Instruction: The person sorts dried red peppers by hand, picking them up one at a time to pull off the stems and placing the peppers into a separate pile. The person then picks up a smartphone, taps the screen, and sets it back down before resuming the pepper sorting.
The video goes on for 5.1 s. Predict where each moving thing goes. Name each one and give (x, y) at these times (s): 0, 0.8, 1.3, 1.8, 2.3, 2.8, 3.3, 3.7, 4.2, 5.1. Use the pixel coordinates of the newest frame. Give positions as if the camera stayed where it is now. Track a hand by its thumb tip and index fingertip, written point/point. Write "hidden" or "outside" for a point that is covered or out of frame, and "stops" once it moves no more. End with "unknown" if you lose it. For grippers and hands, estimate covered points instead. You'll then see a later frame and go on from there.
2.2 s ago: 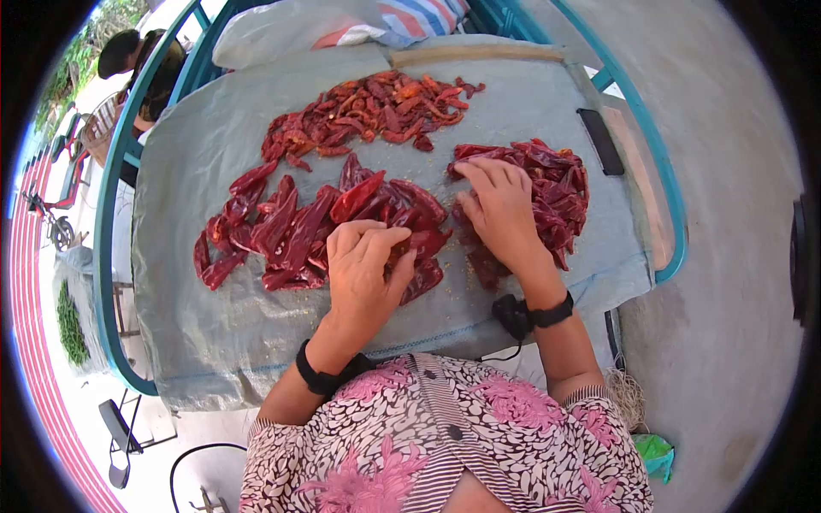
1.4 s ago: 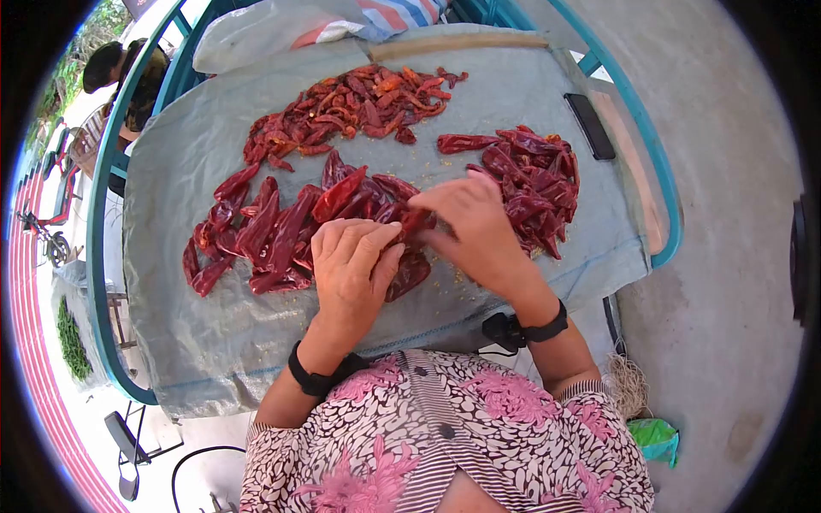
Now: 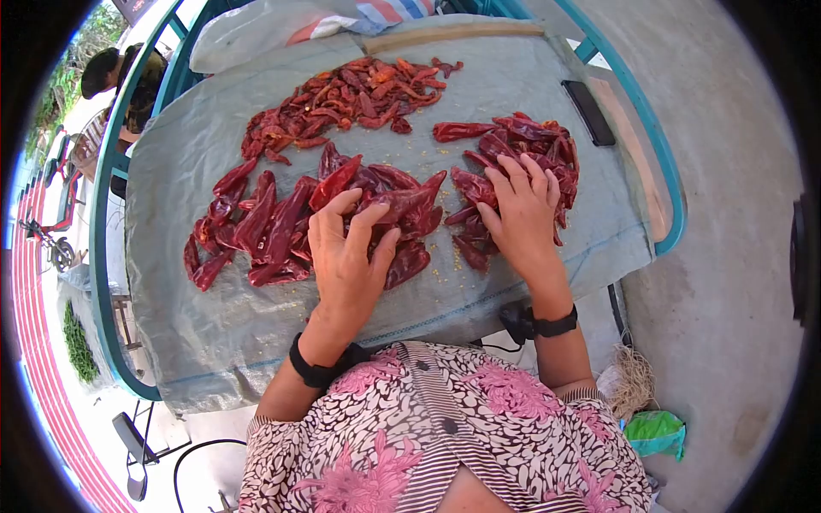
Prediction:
long dried red pepper: hidden hidden hidden (455, 199) (396, 183) hidden hidden hidden hidden hidden
long dried red pepper: hidden hidden hidden hidden hidden (480, 201) (399, 198) (393, 200) (393, 200) hidden
left hand: (387, 234)/(381, 206) (406, 251)/(415, 219) (402, 247)/(409, 203) (420, 256)/(418, 204) (384, 220)/(363, 178) (401, 236)/(390, 196) (395, 233)/(382, 189) (394, 230)/(387, 191) (383, 231)/(375, 205) (420, 258)/(426, 242)
right hand: (486, 205)/(489, 178) (442, 252)/(438, 228) (475, 224)/(465, 204) (477, 196)/(473, 177) (468, 194)/(471, 172) (480, 218)/(481, 179) (467, 164)/(474, 125) (464, 147)/(453, 126) (498, 172)/(500, 144) (483, 185)/(485, 167)

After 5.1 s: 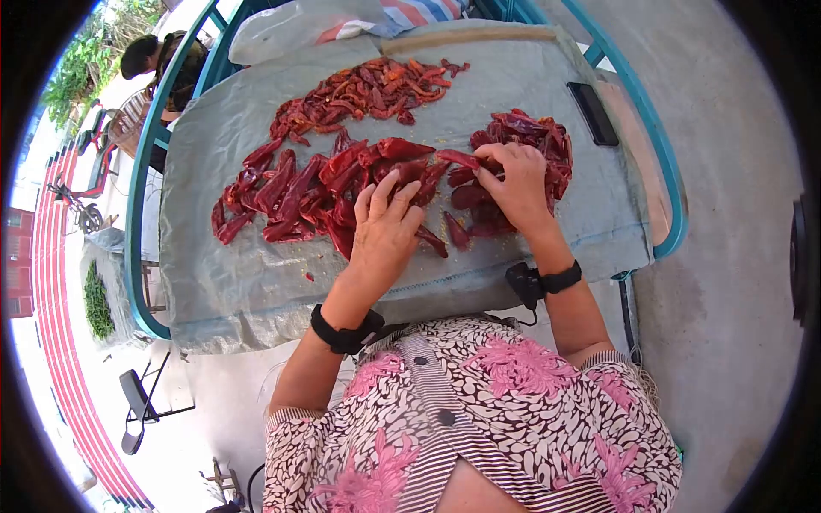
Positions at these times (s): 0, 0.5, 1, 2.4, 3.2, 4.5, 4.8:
left hand: (412, 233)/(417, 218) (407, 197)/(403, 177) (441, 223)/(454, 196) (425, 238)/(431, 213) (449, 245)/(434, 215) (433, 236)/(423, 224) (430, 231)/(418, 225)
right hand: (476, 173)/(478, 156) (461, 214)/(468, 182) (466, 214)/(472, 197) (487, 150)/(489, 129) (463, 208)/(448, 200) (507, 214)/(510, 181) (509, 190)/(508, 166)

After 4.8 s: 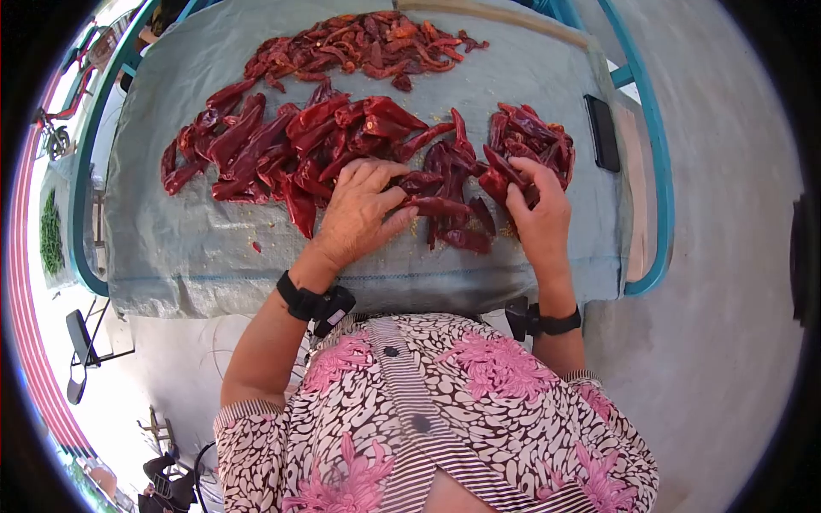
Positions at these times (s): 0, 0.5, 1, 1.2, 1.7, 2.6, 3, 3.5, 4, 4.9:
wide dried red pepper: hidden hidden hidden hidden (430, 145) (402, 139) (402, 139) (402, 139) hidden hidden
left hand: (408, 214)/(396, 204) (397, 209)/(386, 199) (383, 161)/(371, 145) (387, 161)/(386, 132) (426, 167)/(425, 134) (420, 202)/(443, 174) (412, 197)/(423, 189) (419, 200)/(430, 183) (402, 169)/(395, 136) (396, 166)/(404, 139)
right hand: (510, 188)/(516, 162) (501, 185)/(508, 160) (484, 178)/(484, 160) (492, 167)/(496, 155) (446, 164)/(448, 152) (473, 209)/(493, 176) (505, 205)/(525, 182) (494, 200)/(497, 183) (513, 185)/(535, 160) (488, 165)/(498, 150)

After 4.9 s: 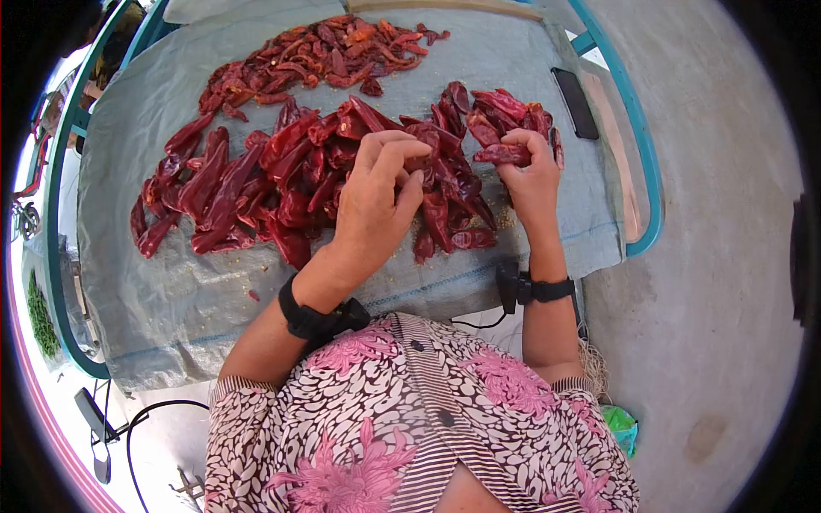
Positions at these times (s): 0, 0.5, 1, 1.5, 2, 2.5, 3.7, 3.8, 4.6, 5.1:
slender dried red pepper: (503, 154) (472, 178) (449, 162) (436, 137) hidden hidden hidden hidden hidden hidden
curved dried red pepper: hidden hidden hidden hidden hidden hidden hidden hidden (520, 124) (537, 131)
left hand: (417, 177)/(425, 147) (444, 194)/(449, 165) (414, 173)/(409, 156) (395, 160)/(386, 147) (415, 173)/(432, 119) (412, 170)/(408, 120) (416, 172)/(424, 134) (414, 170)/(424, 136) (413, 175)/(430, 132) unknown
right hand: (497, 159)/(505, 142) (486, 194)/(494, 166) (505, 167)/(509, 142) (481, 130)/(489, 110) (489, 166)/(480, 149) (500, 128)/(512, 98) (511, 158)/(516, 133) (511, 155)/(516, 131) (516, 135)/(517, 108) (546, 136)/(545, 133)

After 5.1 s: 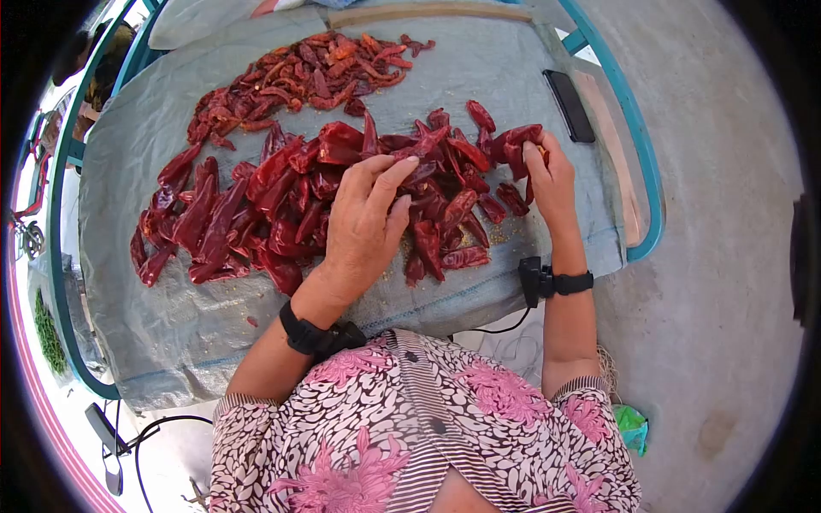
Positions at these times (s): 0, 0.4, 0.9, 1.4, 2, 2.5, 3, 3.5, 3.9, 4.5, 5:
black smartphone: (568, 105) (568, 105) (568, 105) (568, 105) (568, 100) (568, 103) (573, 89) (574, 86) (574, 86) (569, 94) (570, 103)
right hand: (525, 146)/(524, 143) (525, 135)/(518, 131) (500, 132)/(485, 137) (568, 135)/(590, 124) (560, 116)/(590, 98) (560, 114)/(588, 93) (563, 115)/(598, 84) (563, 114)/(601, 84) (562, 114)/(600, 85) (550, 109)/(567, 88) (514, 177)/(507, 151)

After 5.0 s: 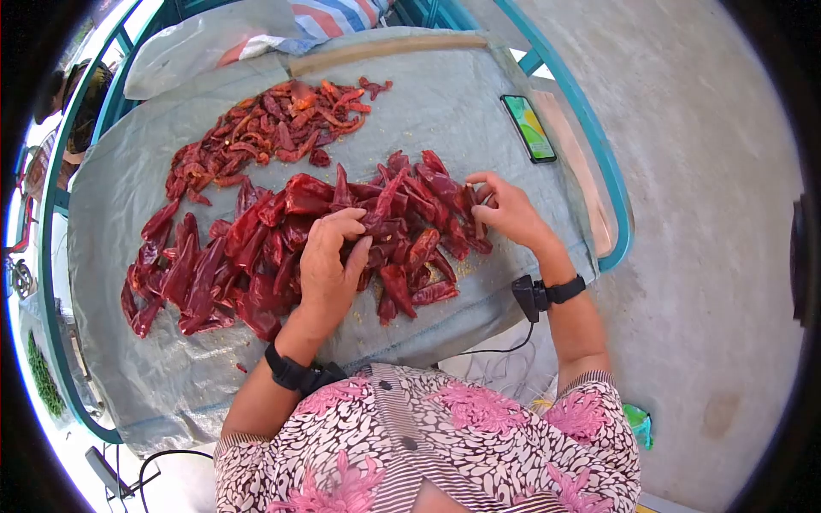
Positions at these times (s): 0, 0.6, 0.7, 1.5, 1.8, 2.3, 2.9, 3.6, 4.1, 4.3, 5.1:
small pale red pepper: (478, 212) (487, 167) (487, 167) (487, 167) (487, 167) hidden hidden hidden hidden hidden hidden
small orange-red pepper: hidden (465, 200) (469, 204) (479, 169) (479, 169) hidden hidden hidden hidden hidden hidden
short dark red pepper: hidden hidden hidden (447, 185) (443, 186) (471, 168) hidden hidden hidden hidden hidden
small glossy red pepper: hidden hidden hidden (431, 165) (431, 165) (431, 165) (463, 158) (452, 158) stops
left hand: (360, 240)/(359, 224) (365, 241)/(374, 218) (363, 240)/(368, 216) (369, 245)/(379, 221) (369, 242)/(378, 217) (367, 243)/(373, 228) (366, 243)/(374, 228) (366, 241)/(371, 227) (364, 245)/(365, 225) (366, 248)/(359, 218) (385, 272)/(391, 239)
right hand: (475, 210)/(467, 185) (463, 217)/(466, 190) (468, 217)/(470, 192) (474, 194)/(477, 183) (456, 193)/(463, 180) (466, 171)/(480, 152) (462, 170)/(468, 151) (471, 180)/(473, 165) (400, 244)/(397, 220) (415, 229)/(412, 215) (476, 212)/(484, 188)

